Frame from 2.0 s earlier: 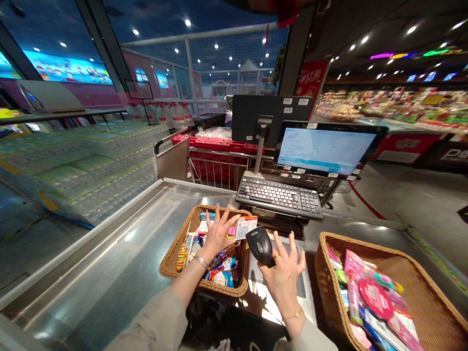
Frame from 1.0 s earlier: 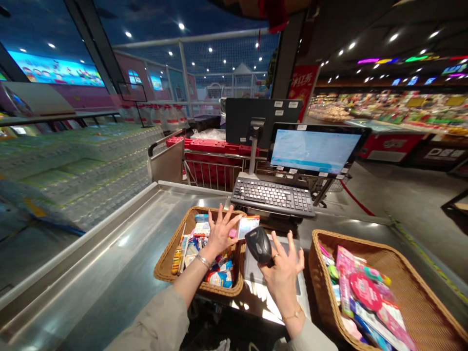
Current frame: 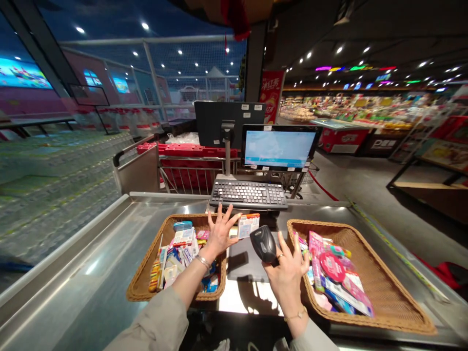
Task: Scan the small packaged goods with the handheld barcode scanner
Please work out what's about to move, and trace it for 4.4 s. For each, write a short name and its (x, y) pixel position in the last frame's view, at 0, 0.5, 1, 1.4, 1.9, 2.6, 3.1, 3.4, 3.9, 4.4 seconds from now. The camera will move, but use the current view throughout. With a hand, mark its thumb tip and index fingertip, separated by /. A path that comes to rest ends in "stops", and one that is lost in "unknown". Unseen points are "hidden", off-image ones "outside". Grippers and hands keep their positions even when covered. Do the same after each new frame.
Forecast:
black handheld barcode scanner: (263, 244) (290, 249) (323, 261) (346, 273) (372, 284) (318, 254) (276, 243) (262, 241) (249, 243) (241, 243)
flat white box with orange-red edge: (249, 225) (270, 226) (295, 234) (312, 240) (330, 294) stops
left hand: (238, 237)/(239, 214) (259, 235)/(261, 213) (282, 240)/(287, 218) (297, 245)/(304, 224) (314, 264)/(320, 229) (283, 245)/(280, 216) (246, 240)/(242, 215) (231, 241)/(226, 217) (211, 247)/(207, 226) (206, 277)/(205, 258)
right hand: (269, 255)/(269, 244) (294, 261)/(296, 249) (320, 271)/(330, 264) (346, 284)/(353, 280) (371, 299)/(382, 293) (315, 264)/(322, 260) (278, 254)/(280, 249) (264, 252)/(266, 247) (251, 253)/(253, 249) (243, 254)/(244, 251)

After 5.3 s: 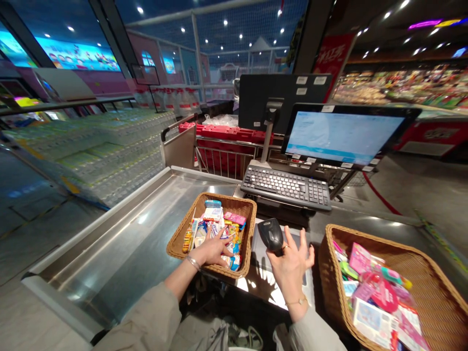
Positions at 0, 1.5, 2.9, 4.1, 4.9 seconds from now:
white egg-shaped candy: hidden hidden hidden (225, 225) (249, 215)
left hand: (230, 268)/(233, 258) (234, 244)/(226, 240) (218, 246)/(220, 238) (227, 234)/(227, 217) (246, 222)/(246, 206)

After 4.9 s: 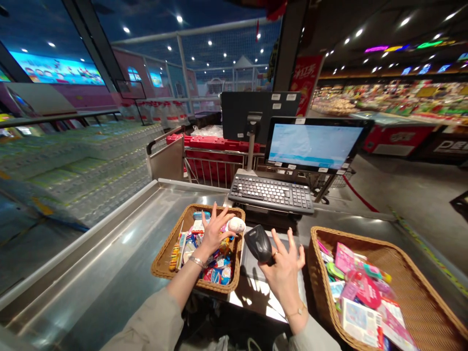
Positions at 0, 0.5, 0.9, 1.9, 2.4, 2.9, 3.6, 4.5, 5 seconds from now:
black handheld barcode scanner: (259, 244) (262, 247) (263, 248) (267, 252) (273, 254) (299, 260) (344, 280) (454, 349) (407, 312)
white egg-shaped candy: (236, 225) (242, 223) (244, 224) (248, 223) (253, 221) (273, 224) (307, 235) (357, 263) hidden
left hand: (234, 232)/(233, 216) (239, 230)/(239, 214) (241, 231)/(241, 214) (246, 230)/(245, 213) (249, 228)/(249, 211) (269, 230)/(270, 212) (301, 241)/(304, 221) (341, 256)/(354, 240) (330, 243)/(333, 221)
right hand: (267, 257)/(264, 252) (270, 258)/(267, 254) (271, 261)/(268, 254) (276, 265)/(273, 256) (282, 267)/(278, 255) (308, 276)/(305, 259) (346, 294)/(352, 283) outside (405, 331)/(418, 322)

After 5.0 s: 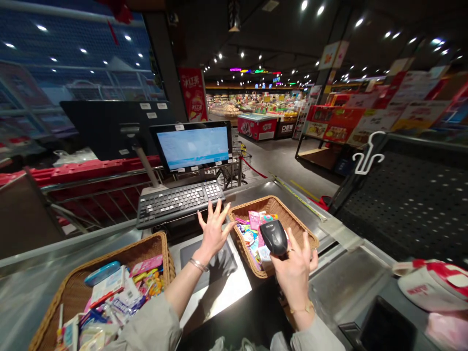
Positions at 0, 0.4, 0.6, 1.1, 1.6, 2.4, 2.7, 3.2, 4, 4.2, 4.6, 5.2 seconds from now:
black handheld barcode scanner: (274, 238) (244, 236) (229, 239) (192, 253) (172, 263) (172, 262) (174, 259) (172, 261) (165, 271) (161, 275) (167, 275) (167, 278)
long slim white box: hidden hidden hidden hidden hidden hidden hidden (119, 297) (103, 296) (121, 283) (151, 270) (154, 269)
left hand: (232, 221)/(229, 204) (204, 232)/(198, 214) (189, 241)/(182, 222) (151, 272)/(143, 254) (126, 298)/(120, 278) (143, 289)/(123, 290) (139, 298)/(118, 295) (104, 316)/(104, 308) (81, 322)/(81, 312) (101, 308)/(101, 297) (135, 288)/(138, 279) (133, 285)/(139, 275)
right hand: (276, 250)/(279, 239) (242, 247)/(247, 237) (229, 249)/(232, 241) (198, 263)/(197, 255) (178, 274)/(178, 270) (176, 272)/(177, 268) (178, 269)/(180, 265) (177, 271)/(177, 268) (175, 279)/(171, 277) (172, 281)/(168, 279) (181, 281)/(174, 280) (181, 285)/(175, 284)

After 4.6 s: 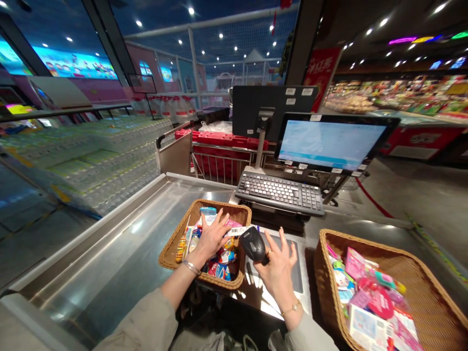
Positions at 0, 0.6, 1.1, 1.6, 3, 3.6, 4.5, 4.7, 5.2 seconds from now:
black handheld barcode scanner: (253, 245) (252, 248) (252, 248) (252, 248) (367, 284) (435, 327) (358, 268) (322, 249) (281, 236)
long slim white box: (241, 231) (243, 232) (243, 231) (244, 231) (322, 247) (363, 265) hidden hidden (348, 265)
left hand: (229, 236)/(232, 230) (229, 232)/(233, 228) (229, 233)/(232, 229) (229, 231)/(233, 228) (309, 243)/(311, 237) (347, 256)/(348, 253) (300, 242)/(302, 231) (271, 235)/(272, 224) (228, 225)/(226, 217)
right hand: (262, 259)/(257, 253) (262, 263)/(257, 257) (261, 263)/(256, 255) (262, 265)/(257, 257) (362, 295)/(373, 290) (429, 340)/(441, 338) (353, 277)/(363, 273) (320, 260)/(327, 252) (281, 245)/(284, 241)

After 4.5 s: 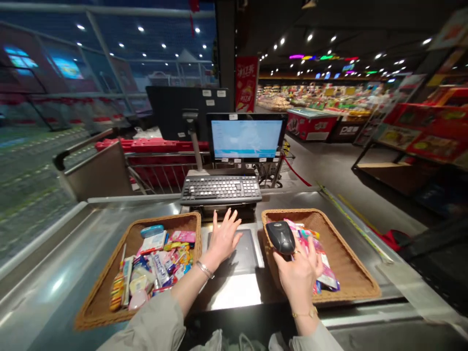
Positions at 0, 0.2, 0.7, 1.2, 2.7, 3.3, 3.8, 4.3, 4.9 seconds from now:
black handheld barcode scanner: (281, 238) (256, 233) (225, 234) (219, 230) (217, 231) (220, 235) (226, 239) (229, 241) (230, 241)
small light-blue oblong pack: (152, 230) (152, 230) (152, 230) (152, 230) (170, 231) (191, 227) (209, 224) (214, 222) (216, 220)
left hand: (241, 233)/(242, 222) (216, 236)/(217, 225) (173, 242)/(170, 234) (140, 244)/(141, 235) (158, 237)/(160, 233) (181, 232)/(184, 229) (198, 229)/(201, 226) (205, 226)/(207, 223) (208, 224)/(209, 222)
right hand: (277, 248)/(285, 240) (254, 244)/(260, 234) (225, 243)/(229, 238) (218, 239)/(223, 236) (218, 241)/(221, 237) (223, 245)/(224, 239) (230, 252)/(229, 244) (235, 254)/(233, 249) (236, 254)/(233, 249)

